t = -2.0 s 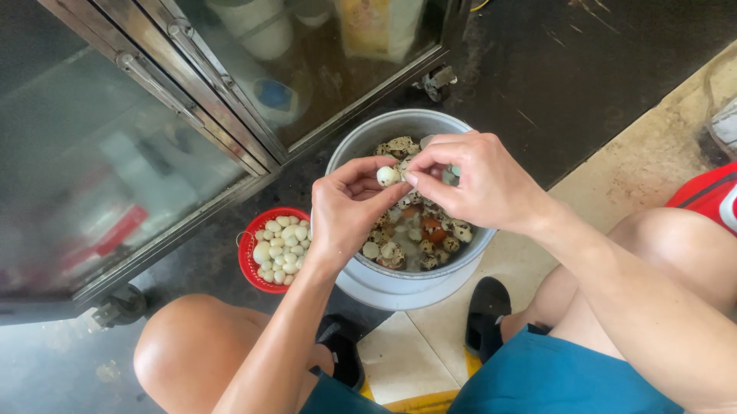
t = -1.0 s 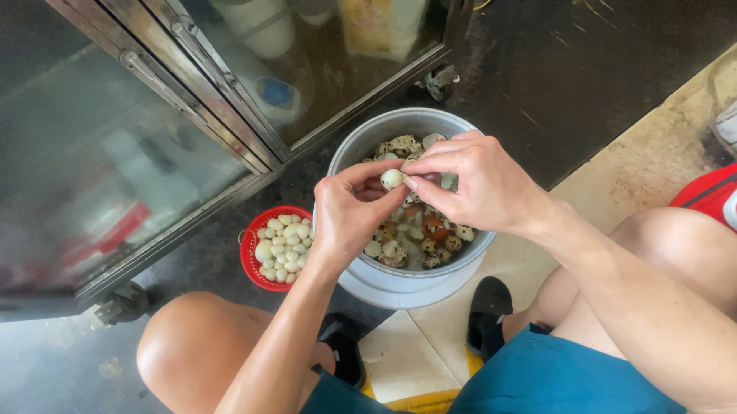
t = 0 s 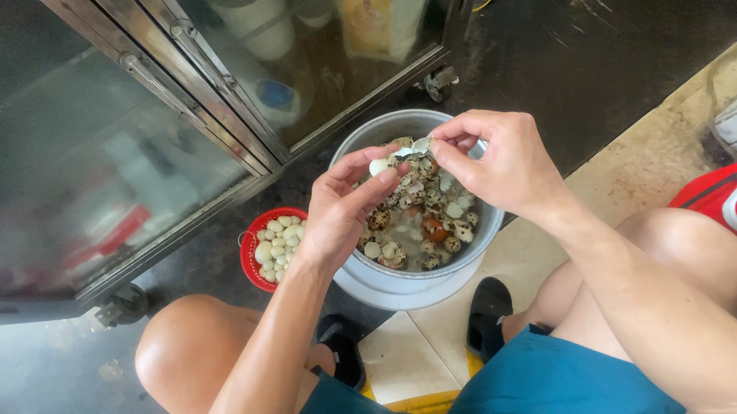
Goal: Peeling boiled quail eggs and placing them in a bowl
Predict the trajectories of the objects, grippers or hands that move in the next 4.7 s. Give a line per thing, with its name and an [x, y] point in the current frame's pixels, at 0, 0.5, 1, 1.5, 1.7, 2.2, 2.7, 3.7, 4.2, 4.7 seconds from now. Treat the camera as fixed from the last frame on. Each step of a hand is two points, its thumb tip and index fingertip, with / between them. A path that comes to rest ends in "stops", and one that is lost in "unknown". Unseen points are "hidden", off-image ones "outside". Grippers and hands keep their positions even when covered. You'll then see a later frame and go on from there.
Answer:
quail egg: [380, 168] [376, 172] [386, 173] [388, 170] [389, 170] [320, 155] hidden hidden hidden hidden
left hand: [392, 172]/[388, 147] [396, 184]/[384, 157] [410, 182]/[394, 155] [381, 159]/[387, 150] [382, 160]/[390, 150] [320, 150]/[319, 137] [283, 250]/[284, 238] [391, 169]/[399, 165] [405, 160]/[410, 158] [390, 148]/[403, 161]
right hand: [432, 144]/[430, 144] [435, 166]/[420, 156] [410, 169]/[402, 162] [409, 166]/[402, 161] [416, 163]/[409, 155] [442, 184]/[435, 188] [390, 226]/[377, 223] [405, 192]/[405, 160] [415, 176]/[415, 152] [404, 170]/[405, 151]

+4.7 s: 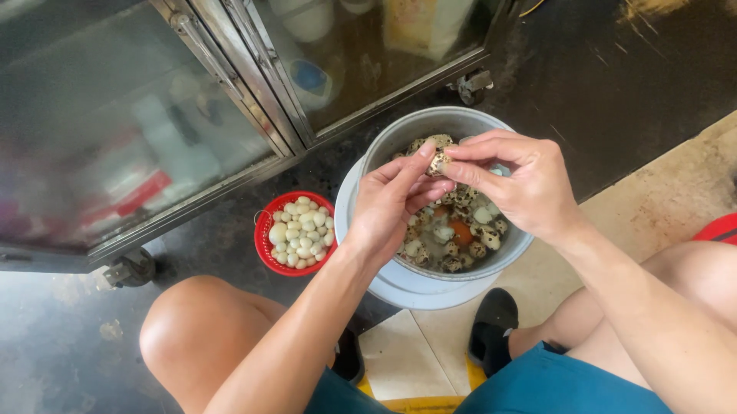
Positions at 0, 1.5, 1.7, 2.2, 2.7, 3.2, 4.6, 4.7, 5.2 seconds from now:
left hand: [433, 145]/[442, 160] [440, 148]/[430, 185] [440, 152]/[434, 183] [441, 155]/[440, 158] [449, 157]/[441, 160] [443, 161]/[442, 151] [437, 169]/[426, 148] [441, 173]/[428, 153] [448, 174]/[436, 153]
right hand: [444, 169]/[448, 150] [456, 168]/[449, 167] [455, 167]/[450, 166] [465, 160]/[458, 160] [460, 167]/[454, 170] [474, 160]/[465, 159] [461, 167]/[451, 160] [462, 167]/[453, 161] [463, 167]/[456, 165]

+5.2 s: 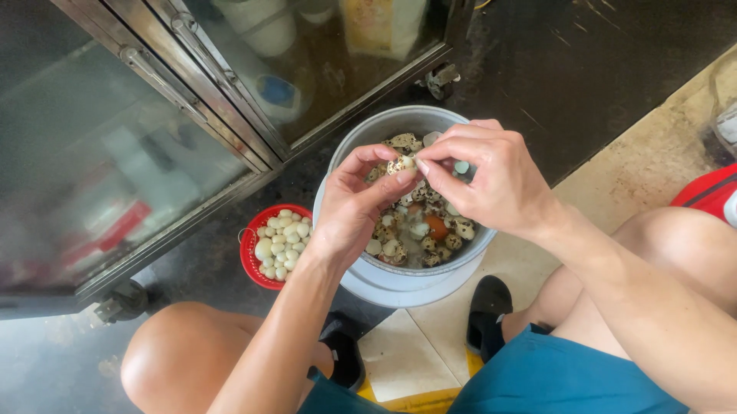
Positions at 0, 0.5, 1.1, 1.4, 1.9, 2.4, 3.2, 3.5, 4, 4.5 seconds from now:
quail egg: [401, 166] [405, 160] [395, 163] [400, 168] [405, 168] [401, 165] [403, 171] [403, 157] [392, 154] [364, 148]
left hand: [408, 172]/[396, 152] [410, 171]/[407, 142] [415, 173]/[403, 150] [420, 177]/[401, 152] [422, 182]/[413, 153] [421, 184]/[409, 140] [421, 183]/[411, 155] [425, 179]/[409, 134] [407, 173]/[399, 136] [382, 153]/[368, 126]
right hand: [420, 163]/[413, 162] [425, 162]/[418, 159] [425, 167]/[419, 165] [420, 170]/[413, 167] [425, 173]/[422, 168] [439, 172]/[436, 166] [424, 175]/[415, 173] [432, 168]/[429, 163] [444, 155]/[441, 153] [447, 163]/[446, 161]

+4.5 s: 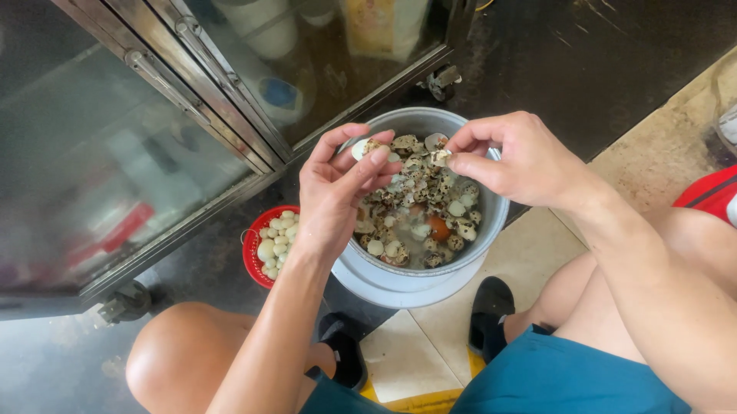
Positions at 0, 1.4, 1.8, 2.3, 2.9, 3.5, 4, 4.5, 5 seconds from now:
quail egg: [365, 149] [395, 168] [392, 167] [388, 154] [380, 168] [415, 208] [364, 177] hidden hidden
quail egg: hidden hidden hidden hidden hidden hidden hidden [419, 220] [415, 197]
left hand: [383, 154]/[369, 128] [422, 182]/[412, 147] [414, 178]/[402, 144] [392, 163]/[391, 128] [404, 178]/[397, 150] [405, 212]/[412, 206] [383, 189]/[374, 174] [276, 216]/[270, 237] [265, 147]/[269, 163]
right hand: [448, 164]/[447, 162] [422, 173]/[416, 168] [420, 167]/[419, 161] [433, 153]/[431, 149] [453, 173]/[450, 157] [462, 210]/[450, 204] [428, 250]/[433, 244] [420, 236]/[414, 221] [416, 211]/[406, 192]

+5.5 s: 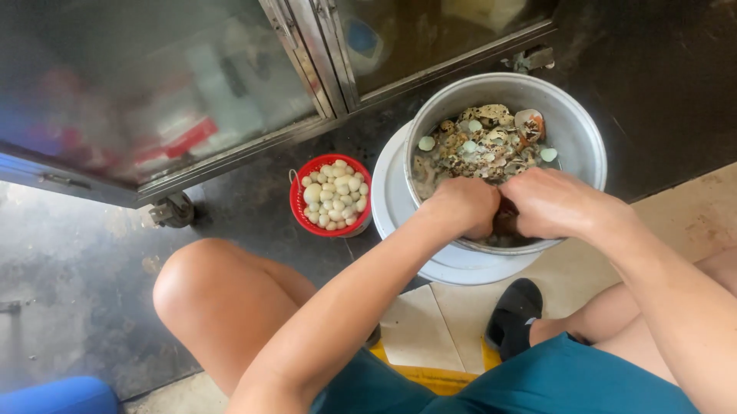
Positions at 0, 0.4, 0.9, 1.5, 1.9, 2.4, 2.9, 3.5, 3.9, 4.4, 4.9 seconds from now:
quail egg: [498, 162] [504, 150] [522, 132] [514, 124] [513, 131] [525, 135] [518, 130] stops
left hand: [485, 220]/[484, 212] [491, 136]/[509, 145] [508, 131]/[522, 127] [502, 115]/[514, 124] [510, 116]/[510, 138] [509, 128]/[523, 126] [507, 126]/[513, 116] [512, 138]/[522, 117] [511, 131]/[514, 118] stops
right hand: [527, 215]/[532, 218] [499, 163]/[499, 139] [524, 137]/[536, 125] [545, 114]/[537, 114] [536, 131]/[535, 127] [546, 127]/[547, 124] [534, 139]/[532, 130] [549, 128]/[545, 125] [532, 143]/[526, 131] [541, 134]/[537, 135] [537, 137]/[532, 127]

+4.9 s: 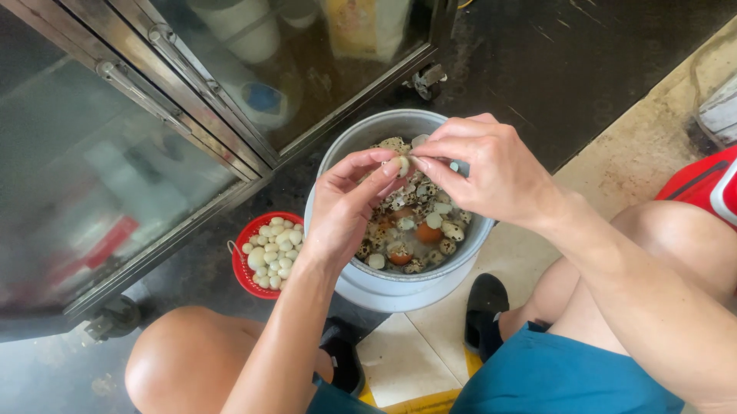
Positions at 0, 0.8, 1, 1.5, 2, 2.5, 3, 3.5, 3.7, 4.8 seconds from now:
left hand: [392, 169]/[394, 156] [399, 173]/[396, 153] [386, 166]/[397, 144] [411, 181]/[397, 156] [414, 181]/[402, 159] [423, 189]/[406, 153] [413, 182]/[397, 145] [412, 177]/[393, 150] [410, 171]/[393, 147] [412, 181]/[400, 149]
right hand: [416, 164]/[410, 156] [417, 164]/[412, 165] [423, 157]/[418, 159] [411, 169]/[400, 165] [414, 172]/[407, 174] [419, 171]/[411, 173] [423, 164]/[412, 165] [419, 166]/[405, 164] [418, 164]/[405, 159] [414, 162]/[408, 169]

